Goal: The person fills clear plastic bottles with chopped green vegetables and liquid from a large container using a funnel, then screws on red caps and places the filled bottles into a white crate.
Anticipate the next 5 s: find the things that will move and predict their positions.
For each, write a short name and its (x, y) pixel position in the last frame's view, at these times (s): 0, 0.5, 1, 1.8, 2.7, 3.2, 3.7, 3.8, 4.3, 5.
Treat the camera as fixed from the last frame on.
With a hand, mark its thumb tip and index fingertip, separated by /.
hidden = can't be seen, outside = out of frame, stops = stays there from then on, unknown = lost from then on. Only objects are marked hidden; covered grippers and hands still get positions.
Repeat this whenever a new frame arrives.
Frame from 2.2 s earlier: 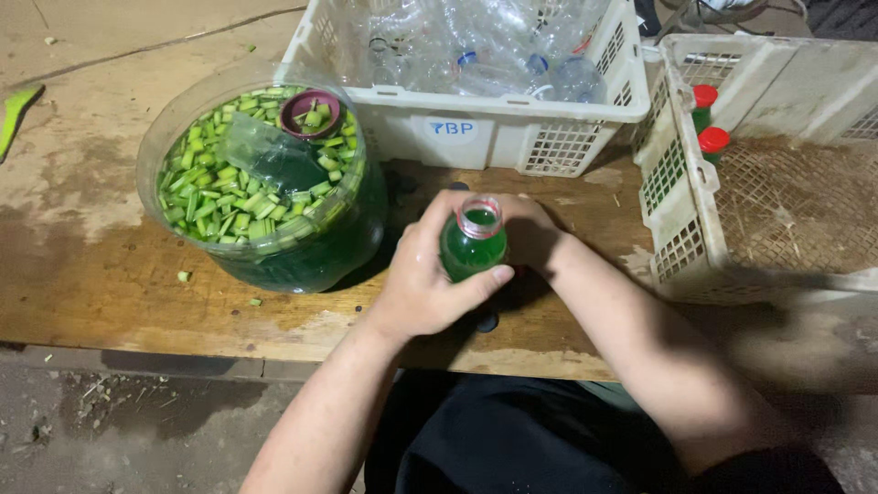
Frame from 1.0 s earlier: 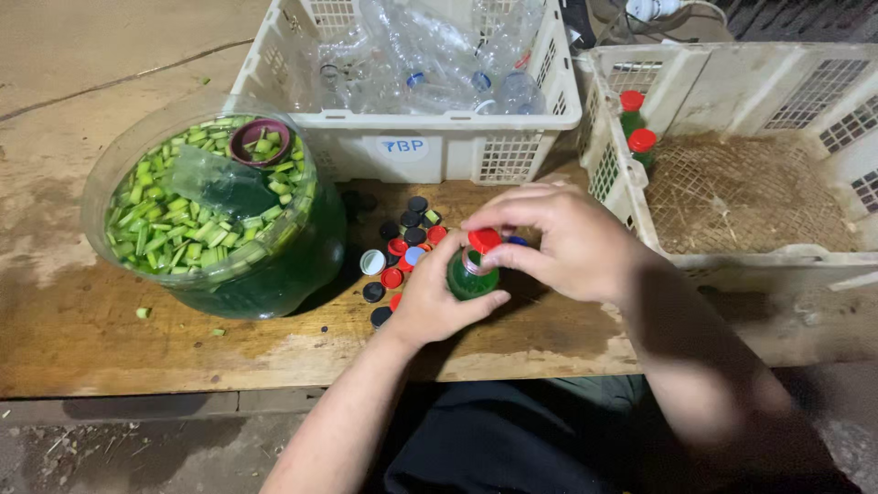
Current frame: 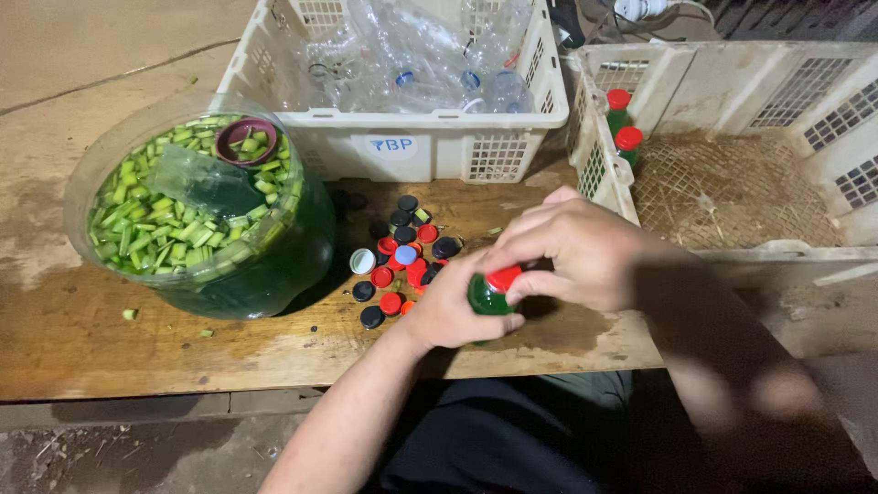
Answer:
clear plastic bottle of green liquid: (490, 296) (489, 309) (497, 270) (765, 94) (638, 187) (627, 169) (624, 173) (620, 172) (620, 162) (620, 162)
red bottle cap: (503, 277) (507, 268) (511, 239) (847, 18) (651, 157) (635, 135) (634, 145) (628, 143) (636, 129) (636, 129)
red-capped bottle of green liquid: (627, 147) (627, 147) (627, 147) (627, 147) (627, 147) (627, 147) (627, 147) (627, 147) (624, 121) (608, 120)
left hand: (517, 326)/(524, 265) (510, 328)/(518, 283) (534, 287)/(515, 252) (671, 112)/(678, 44) (622, 159)/(621, 151) (620, 162)/(624, 149) (626, 121)/(633, 109) (624, 112)/(633, 102) (595, 98)/(600, 91) (596, 82)/(600, 80)
right hand: (510, 300)/(485, 274) (495, 300)/(512, 258) (485, 239)/(525, 261) (756, 61)/(787, 51) (626, 199)/(635, 167) (623, 180)/(620, 154) (622, 200)/(644, 150) (633, 194)/(643, 148) (614, 160)/(602, 135) (604, 148)/(614, 120)

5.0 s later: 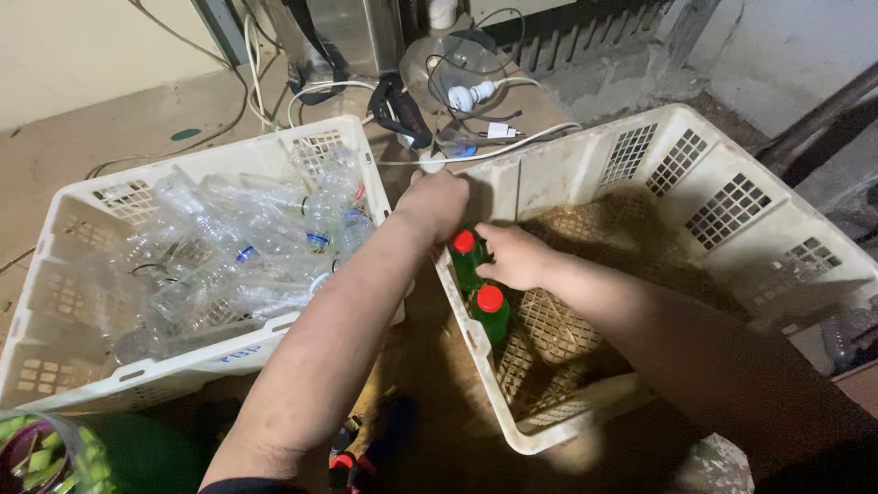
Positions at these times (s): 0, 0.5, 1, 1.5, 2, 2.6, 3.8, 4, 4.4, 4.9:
clear plastic bottle of green liquid: (491, 317) (491, 317) (486, 295) (484, 287) (475, 294) (479, 297) hidden hidden hidden hidden
red bottle cap: (490, 298) (490, 298) (488, 280) (487, 264) (476, 274) (480, 276) hidden hidden hidden hidden
clear plastic bottle with red neck ring: (339, 176) (339, 176) (339, 176) (339, 176) (339, 176) (339, 176) hidden hidden (304, 147) (273, 162)
left hand: (446, 212)/(451, 207) (473, 252)/(480, 227) (471, 283)/(477, 272) (474, 285)/(477, 260) (454, 257)/(461, 247) (260, 227)/(256, 206) (289, 220)/(279, 209) (287, 218)/(279, 213) (286, 220)/(272, 203) (246, 183)/(212, 165)
right hand: (479, 272)/(479, 240) (530, 337)/(522, 298) (499, 305)/(504, 300) (509, 307)/(509, 288) (489, 314)/(470, 302) (501, 221)/(499, 188) (318, 198)/(280, 155) (317, 197)/(294, 172) (294, 140)/(292, 110) (312, 139)/(302, 129)

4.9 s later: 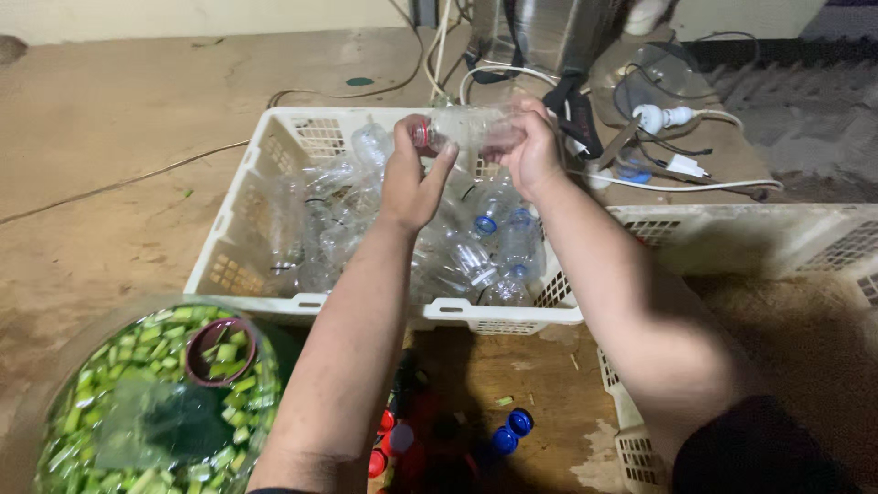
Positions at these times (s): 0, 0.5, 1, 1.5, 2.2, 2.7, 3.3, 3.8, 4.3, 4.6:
clear plastic bottle with red neck ring: (469, 132) (414, 104) outside (18, 425) (9, 437) (56, 435) (52, 431) (29, 441) outside outside
purple funnel: (221, 353) (221, 353) (221, 353) (201, 365) (150, 376) outside outside (8, 369) outside outside
clear plastic scoop cup: (165, 421) (165, 421) (165, 421) (165, 421) (165, 421) (165, 421) (165, 421) (165, 421) (174, 425) (197, 405)
left hand: (453, 149)/(426, 120) (430, 131)/(364, 63) (23, 403)/outside (51, 430)/outside (41, 434)/outside (82, 438)/outside (74, 444)/outside (49, 447)/outside (21, 445)/outside (23, 442)/outside
right hand: (517, 120)/(507, 107) (420, 197)/(409, 151) (326, 258)/(313, 224) (219, 391)/(163, 362) (156, 421)/(117, 353) (25, 439)/outside outside outside (214, 450)/(179, 382) (237, 439)/(227, 390)

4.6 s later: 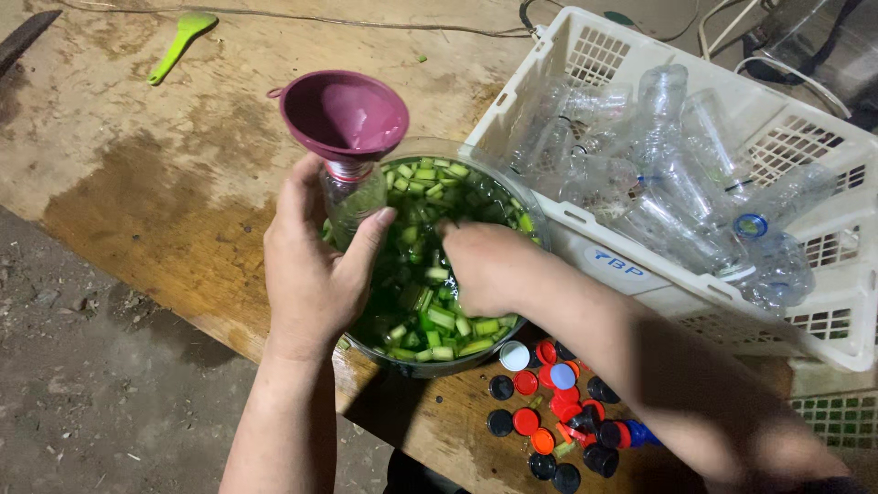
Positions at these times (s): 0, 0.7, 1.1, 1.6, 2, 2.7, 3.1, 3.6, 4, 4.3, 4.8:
clear plastic bottle with red neck ring: (354, 200) (340, 193) (356, 217) (368, 235) (371, 231) (373, 235) (375, 233) (376, 233) (377, 232) (375, 228) (372, 225)
purple funnel: (344, 117) (308, 110) (334, 138) (372, 158) (376, 156) (377, 160) (371, 157) (374, 159) (370, 158) (360, 155) (350, 151)
clear plastic scoop cup: (432, 254) (433, 218) (460, 139) (456, 84) (450, 75) (444, 73) (438, 76) (435, 75) (472, 88) (471, 174) (438, 234)
left hand: (388, 211)/(334, 151) (374, 203)/(321, 153) (386, 221)/(335, 155) (398, 234)/(364, 157) (402, 238)/(367, 156) (403, 241)/(371, 165) (401, 241)/(372, 165) (402, 243)/(372, 169) (401, 242)/(371, 170) (401, 234)/(368, 172) (396, 231)/(366, 173)
right hand: (467, 300)/(461, 254) (427, 271)/(441, 173) (449, 212)/(464, 92) (467, 167)/outside (461, 165)/outside (462, 158)/outside (457, 150)/outside (450, 149)/outside (470, 173)/(474, 18) (450, 223)/(469, 121) (458, 279)/(447, 216)

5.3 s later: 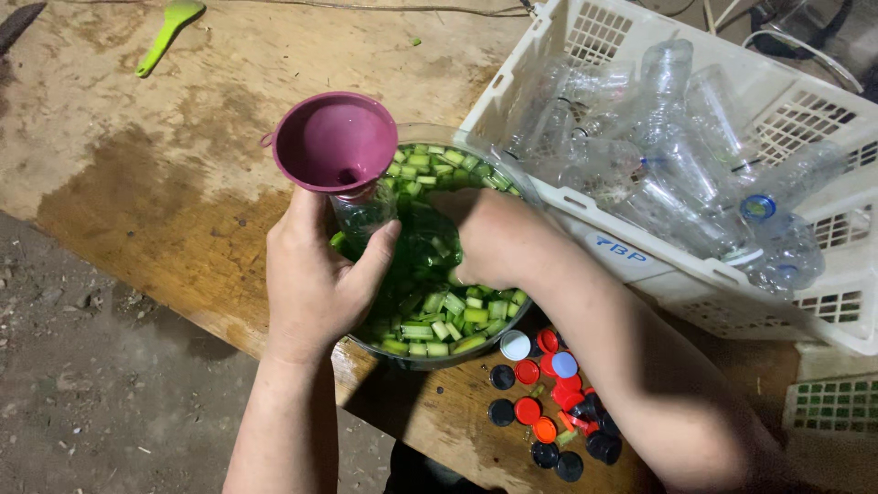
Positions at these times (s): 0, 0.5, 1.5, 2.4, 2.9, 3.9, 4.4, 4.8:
clear plastic bottle with red neck ring: (365, 220) (349, 212) (346, 224) (353, 230) stops
purple funnel: (335, 143) (308, 138) (340, 141) (354, 149) (358, 151) (346, 153) stops
clear plastic scoop cup: (429, 236) (431, 242) (429, 164) (390, 153) (379, 151) (396, 166) (419, 239) (421, 265)
left hand: (390, 223)/(356, 167) (377, 225)/(339, 168) (379, 237)/(341, 181) (385, 240)/(347, 189) (386, 243)/(346, 186) (384, 245)/(341, 186) stops
right hand: (454, 278)/(428, 217) (450, 278)/(446, 218) (444, 175)/outside (444, 157)/(428, 1) (444, 155)/(430, 9) (422, 173)/(452, 9) (429, 259)/(465, 153) (433, 281)/(454, 181)

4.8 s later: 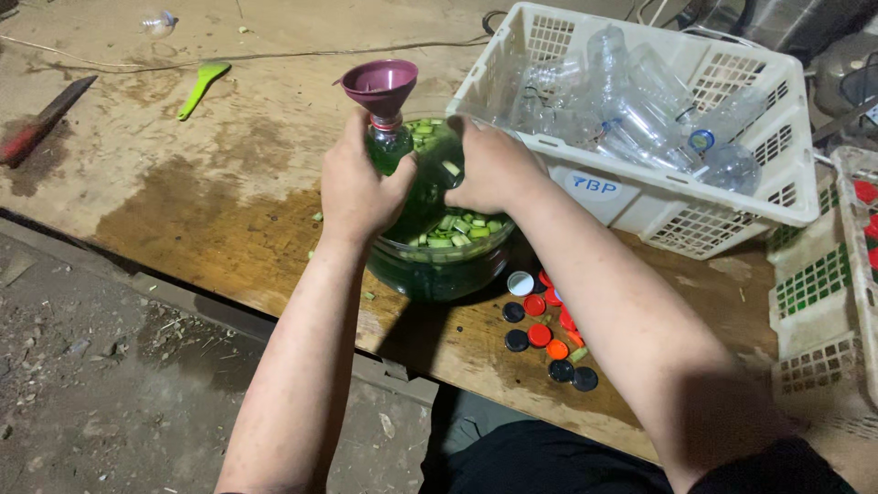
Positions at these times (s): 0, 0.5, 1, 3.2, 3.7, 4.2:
purple funnel: (380, 85) (383, 93) (386, 52) (386, 86) (384, 86) (393, 87)
clear plastic scoop cup: (439, 162) (441, 172) (441, 172) (432, 45) (453, 131) (440, 177)
right hand: (448, 200)/(455, 122) (414, 127)/(431, 52) (393, 83)/(412, 50) (441, 85)/outside (446, 173)/(460, 94) (416, 122)/(419, 94)

